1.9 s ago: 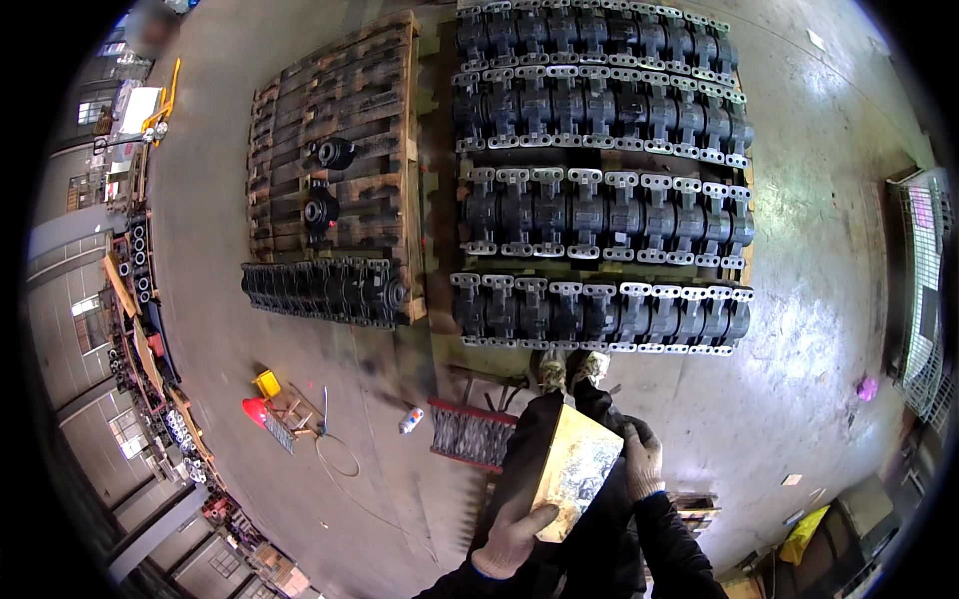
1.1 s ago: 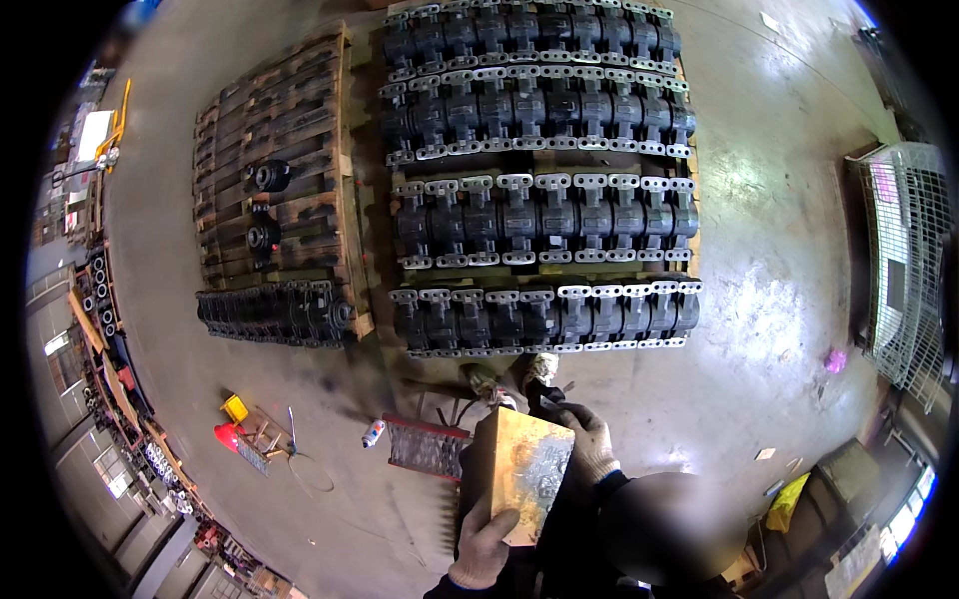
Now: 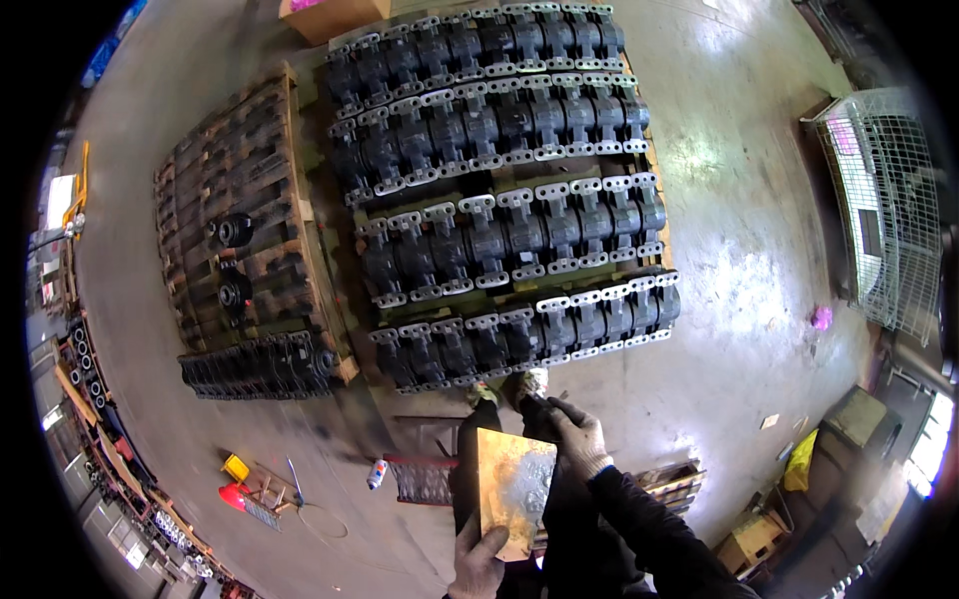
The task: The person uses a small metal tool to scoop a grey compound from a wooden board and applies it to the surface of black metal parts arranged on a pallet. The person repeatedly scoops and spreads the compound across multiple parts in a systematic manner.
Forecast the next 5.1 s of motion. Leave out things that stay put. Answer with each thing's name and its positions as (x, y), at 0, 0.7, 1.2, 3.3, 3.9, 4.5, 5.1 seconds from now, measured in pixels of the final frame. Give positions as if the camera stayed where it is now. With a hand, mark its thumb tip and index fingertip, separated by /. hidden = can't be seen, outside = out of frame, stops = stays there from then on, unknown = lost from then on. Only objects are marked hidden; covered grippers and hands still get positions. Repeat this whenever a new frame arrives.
wooden board with grey compound: (512, 488) (480, 467) (517, 454) (530, 442) stops
small flat metal scraper: (545, 403) (561, 306) (576, 239) (564, 220) (562, 217) stops
left hand: (502, 532)/(509, 502) (469, 504)/(472, 478) (513, 486)/(506, 465) (525, 469)/(518, 455) stops
right hand: (555, 412)/(547, 402) (575, 312)/(567, 309) (577, 250)/(576, 239) (576, 240)/(570, 225) (573, 229)/(568, 219) stops

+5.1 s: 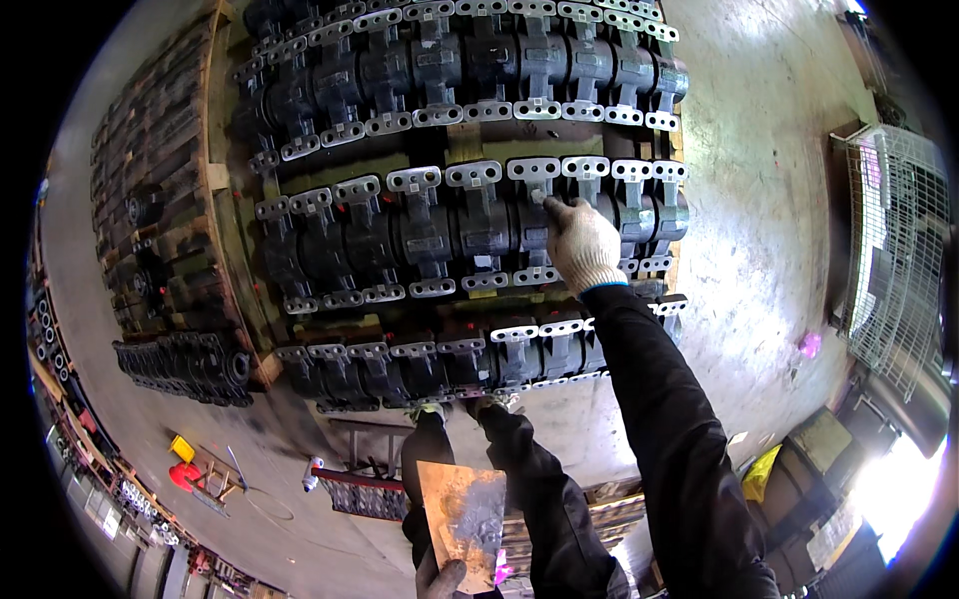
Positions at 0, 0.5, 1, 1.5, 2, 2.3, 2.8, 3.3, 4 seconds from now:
wooden board with grey compound: (463, 524) (460, 526) (452, 542) (432, 542) (444, 533) (445, 530) (437, 532) (441, 535) (395, 556)
small flat metal scraper: (542, 201) (535, 220) (518, 410) (555, 248) (546, 192) (543, 202) (542, 199) (543, 199) (594, 496)
left hand: (457, 565)/(449, 530) (455, 563)/(448, 531) (441, 580)/(441, 547) (423, 580)/(421, 547) (435, 573)/(432, 541) (435, 571)/(432, 538) (427, 571)/(427, 539) (430, 575)/(430, 542) (383, 598)/(386, 563)
right hand: (555, 221)/(549, 205) (548, 242)/(540, 221) (530, 430)/(527, 413) (563, 266)/(564, 246) (554, 201)/(550, 193) (556, 212)/(551, 200) (554, 214)/(549, 201) (552, 213)/(546, 200) (597, 500)/(598, 491)

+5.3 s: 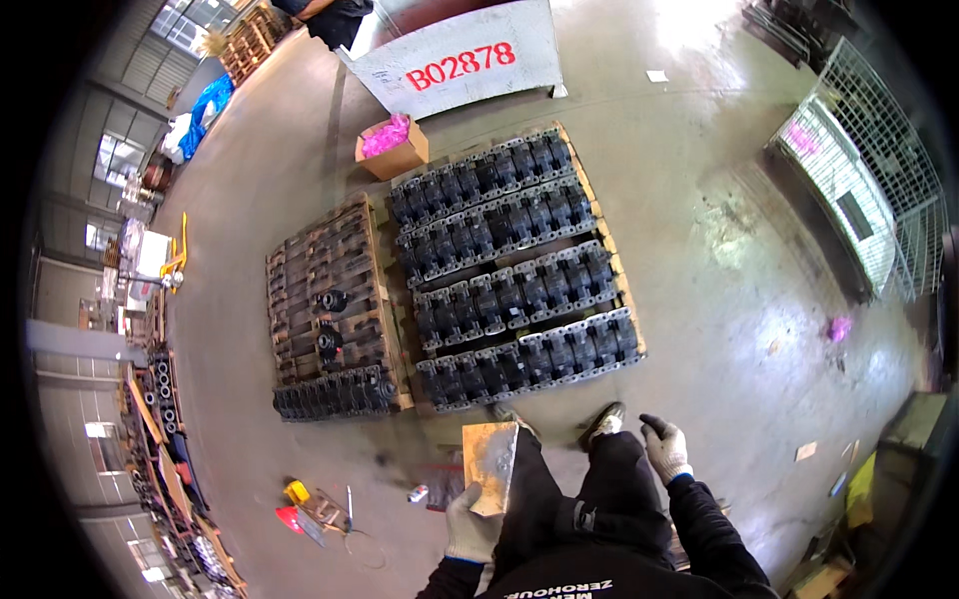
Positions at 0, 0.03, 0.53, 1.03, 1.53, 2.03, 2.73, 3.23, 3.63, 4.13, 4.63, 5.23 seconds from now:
wooden board with grey compound: (489, 464) (493, 464) (520, 427) (507, 345) (579, 361) (680, 340) (684, 263) (603, 245) (596, 228) (594, 174) (611, 195) (582, 177)
small flat metal scraper: (641, 418) (652, 412) (654, 370) (646, 277) (645, 226) (669, 255) (721, 186) (578, 188) (552, 151) (498, 137) (510, 161) (562, 149)
left hand: (473, 484)/(484, 471) (479, 485)/(491, 471) (510, 455)/(514, 432) (512, 374)/(503, 356) (605, 369)/(587, 376) (716, 344)/(697, 347) (702, 256)/(694, 257) (619, 223)/(624, 245) (612, 219)/(607, 229) (607, 158)/(606, 171) (616, 173)/(618, 182) (595, 166)/(585, 182)
right hand: (646, 426)/(643, 416) (657, 422)/(654, 412) (665, 380)/(658, 373) (658, 279)/(651, 279) (654, 217)/(650, 227) (659, 245)/(659, 254) (716, 182)/(724, 184) (580, 179)/(575, 188) (559, 144)/(552, 150) (502, 131)/(496, 138) (514, 151)/(506, 159) (559, 140)/(556, 145)

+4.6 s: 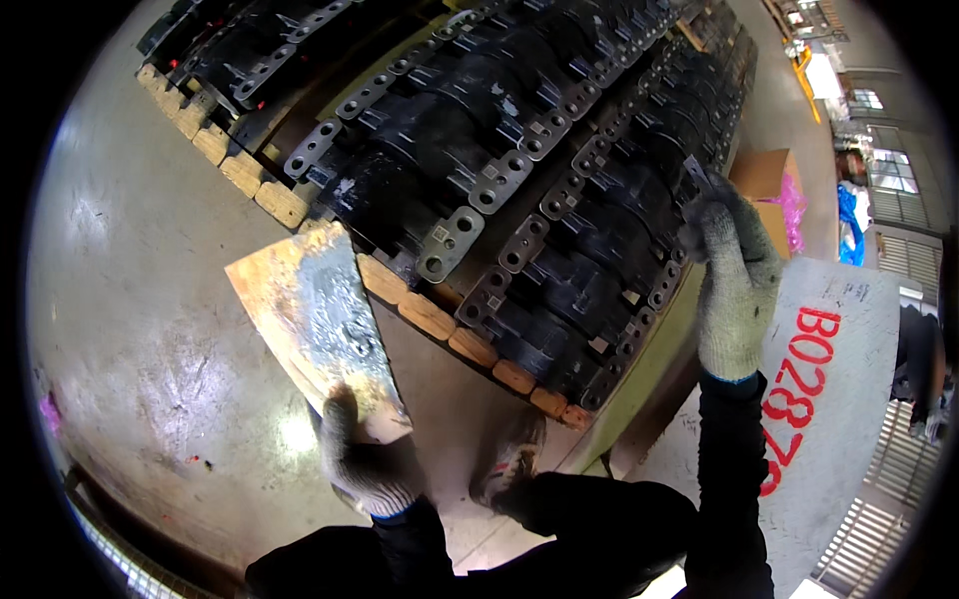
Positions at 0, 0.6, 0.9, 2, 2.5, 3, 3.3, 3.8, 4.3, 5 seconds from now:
wooden board with grey compound: (322, 326) (412, 278) (444, 305) (476, 314) (464, 318) (455, 322) (462, 326) (451, 322) (448, 322) (463, 319)
small flat metal scraper: (697, 174) (598, 327) (567, 333) (543, 345) (548, 337) (542, 330) (550, 319) (543, 333) (545, 336) (542, 348)
left hand: (348, 406)/(331, 381) (393, 373)/(399, 286) (428, 396)/(427, 311) (471, 405)/(459, 325) (464, 403)/(455, 329) (456, 410)/(445, 329) (440, 394)/(453, 317) (438, 396)/(445, 316) (447, 413)/(441, 328) (458, 412)/(449, 330)
right hand: (716, 210)/(708, 180) (646, 366)/(647, 326) (600, 364)/(610, 328) (585, 372)/(582, 346) (582, 368)/(582, 340) (576, 363)/(582, 329) (585, 347)/(584, 312) (576, 367)/(575, 332) (586, 372)/(580, 344) (584, 376)/(576, 346)

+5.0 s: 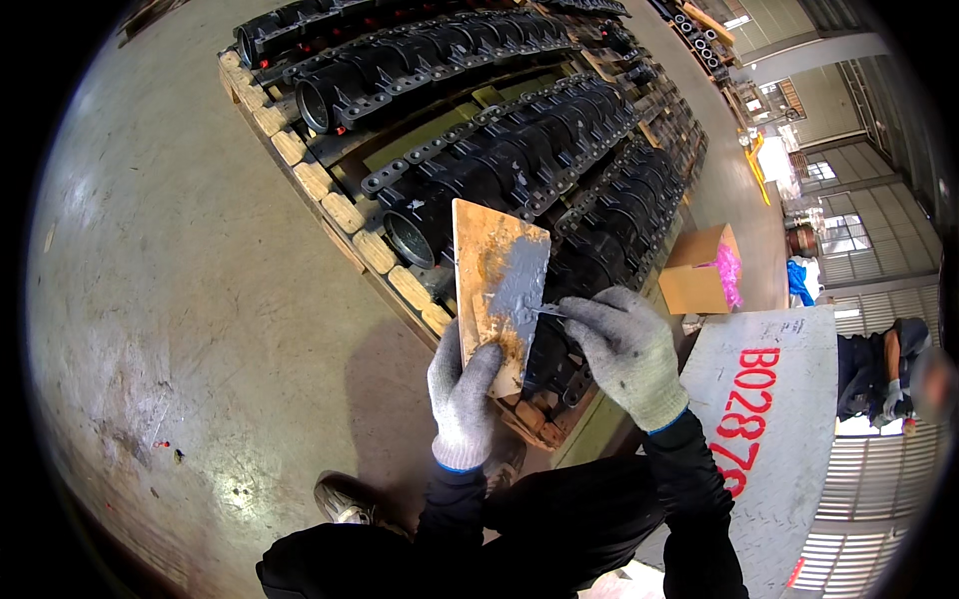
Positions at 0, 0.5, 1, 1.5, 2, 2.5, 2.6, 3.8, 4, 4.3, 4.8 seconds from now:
wooden board with grey compound: (499, 292) (495, 293) (379, 287) (261, 331) (236, 372) (248, 377) (248, 378) (254, 379) (254, 376) (260, 370) (274, 360)
small flat metal scraper: (550, 310) (547, 314) (612, 283) (597, 264) (612, 256) (547, 283) (543, 284) (543, 289) (547, 291) (553, 293) (541, 286)
left hand: (494, 350)/(480, 310) (496, 349)/(482, 314) (388, 341)/(378, 309) (307, 366)/(275, 366) (283, 403)/(255, 412) (300, 413)/(266, 417) (301, 414)/(264, 419) (307, 417)/(278, 416) (308, 420)/(273, 420) (314, 413)/(281, 414) (323, 407)/(294, 401)
right hand: (576, 331)/(572, 305) (569, 328)/(562, 311) (632, 295)/(620, 280) (613, 275)/(606, 264) (628, 270)/(622, 253) (566, 288)/(561, 276) (561, 288)/(556, 276) (564, 292)/(556, 283) (570, 295)/(562, 286) (572, 293)/(565, 285) (556, 283)/(550, 277)

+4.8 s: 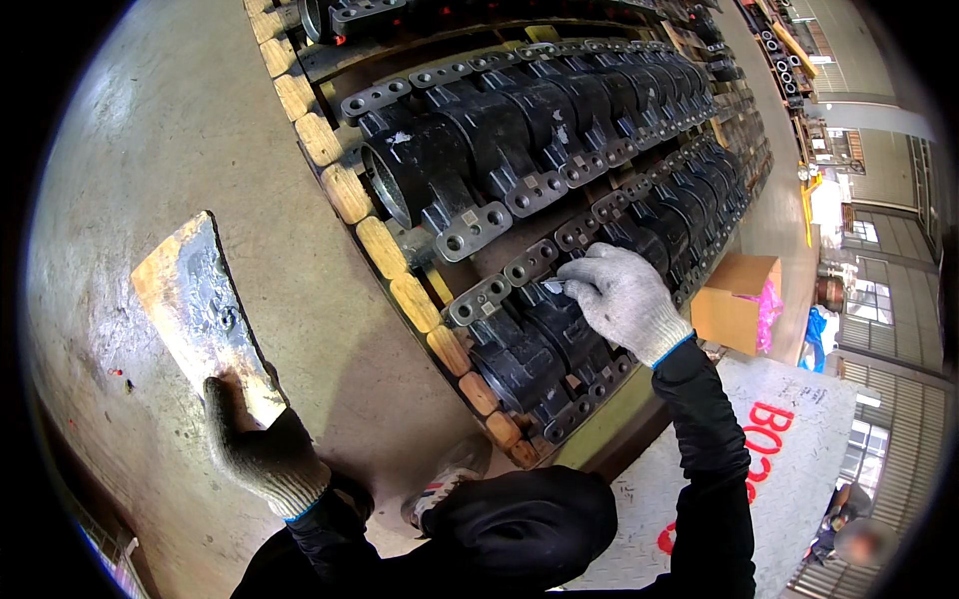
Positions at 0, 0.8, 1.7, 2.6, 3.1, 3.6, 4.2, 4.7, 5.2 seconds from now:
wooden board with grey compound: (202, 314) (313, 308) (476, 331) (483, 321) (431, 307) (285, 287) (281, 286) stops
small flat metal scraper: (556, 282) (565, 270) (533, 313) (583, 322) (599, 292) (561, 275) (558, 279) stops
left hand: (251, 379)/(218, 368) (289, 383)/(304, 349) (436, 391)/(462, 333) (445, 388)/(462, 321) (388, 401)/(409, 319) (257, 361)/(282, 330) (275, 357)/(283, 335) stops
right hand: (578, 283)/(571, 272) (594, 287)/(585, 263) (551, 346)/(549, 318) (610, 336)/(583, 323) (623, 306)/(603, 296) (585, 283)/(577, 265) (581, 289)/(573, 273) (589, 286)/(579, 273) (592, 289)/(581, 279)

